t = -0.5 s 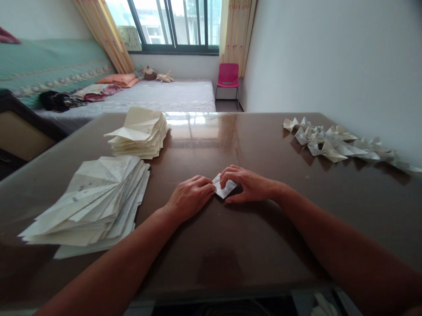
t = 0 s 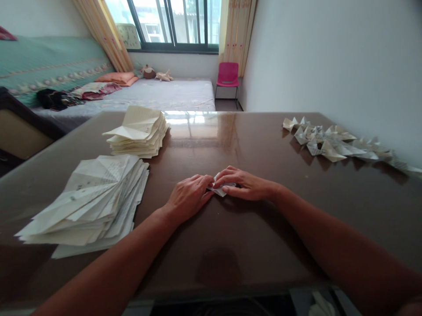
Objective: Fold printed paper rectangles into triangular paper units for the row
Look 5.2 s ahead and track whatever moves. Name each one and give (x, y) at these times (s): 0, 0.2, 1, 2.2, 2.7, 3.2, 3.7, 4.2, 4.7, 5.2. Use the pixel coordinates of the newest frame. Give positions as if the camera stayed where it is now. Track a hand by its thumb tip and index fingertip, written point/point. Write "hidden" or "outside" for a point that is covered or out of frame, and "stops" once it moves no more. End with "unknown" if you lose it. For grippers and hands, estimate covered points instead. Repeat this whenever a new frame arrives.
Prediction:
left hand: (214, 192)/(212, 187) (214, 191)/(213, 189) (216, 195)/(214, 194) (217, 194)/(218, 195) (220, 197)/(220, 198) (213, 196)/(217, 195) (215, 199)/(225, 196) (217, 195)/(225, 190) (214, 194)/(223, 187) (214, 194)/(220, 191)
right hand: (225, 190)/(215, 190) (227, 193)/(218, 190) (225, 191)/(221, 192) (226, 197)/(220, 187) (224, 196)/(219, 190) (220, 194)/(221, 192) (224, 190)/(221, 190) (235, 195)/(223, 192) (229, 192)/(224, 189) (224, 196)/(225, 195)

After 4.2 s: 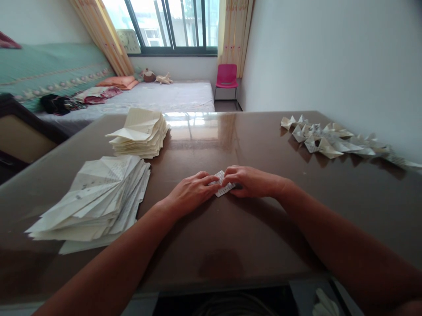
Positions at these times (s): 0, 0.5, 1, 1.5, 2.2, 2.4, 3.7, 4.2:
left hand: (216, 192)/(225, 188) (213, 191)/(222, 185) (214, 192)/(220, 188) (214, 192)/(218, 186) (213, 179)/(215, 181) (213, 177)/(216, 174) (218, 183)/(222, 177) (217, 183)/(222, 175)
right hand: (235, 191)/(222, 189) (228, 189)/(223, 187) (223, 193)/(224, 192) (222, 187)/(223, 188) (229, 182)/(230, 184) (229, 179)/(229, 179) (229, 178)/(228, 174) (232, 176)/(231, 175)

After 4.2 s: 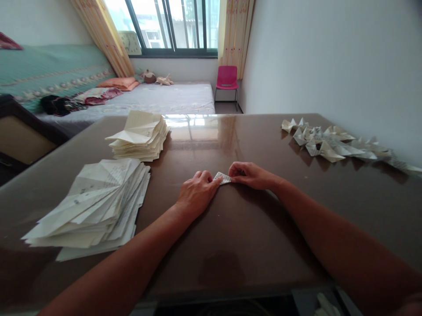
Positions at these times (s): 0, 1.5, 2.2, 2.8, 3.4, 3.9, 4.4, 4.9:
small folded printed paper: (222, 179) (218, 178) (221, 179) (220, 180) (218, 169) (215, 174) (211, 179) (214, 179)
left hand: (218, 187)/(223, 179) (215, 191)/(221, 183) (207, 195)/(214, 186) (205, 186)/(216, 176) (210, 182)/(209, 167) (216, 182)/(213, 166) (216, 185)/(213, 162) (216, 188)/(214, 163)
right hand: (233, 180)/(231, 178) (228, 187)/(217, 178) (239, 188)/(232, 179) (224, 185)/(219, 172) (225, 170)/(224, 168) (220, 176)/(220, 171) (216, 185)/(210, 174) (220, 185)/(212, 177)

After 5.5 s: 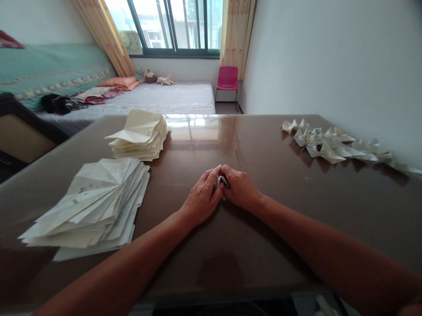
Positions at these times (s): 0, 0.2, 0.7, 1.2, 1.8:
left hand: (222, 186)/(223, 168) (215, 187)/(221, 170) (210, 189)/(214, 185) (211, 193)/(213, 193) (214, 202)/(222, 192)
right hand: (222, 183)/(220, 177) (219, 186)/(216, 178) (227, 188)/(221, 182) (229, 191)/(221, 190) (222, 189)/(213, 179)

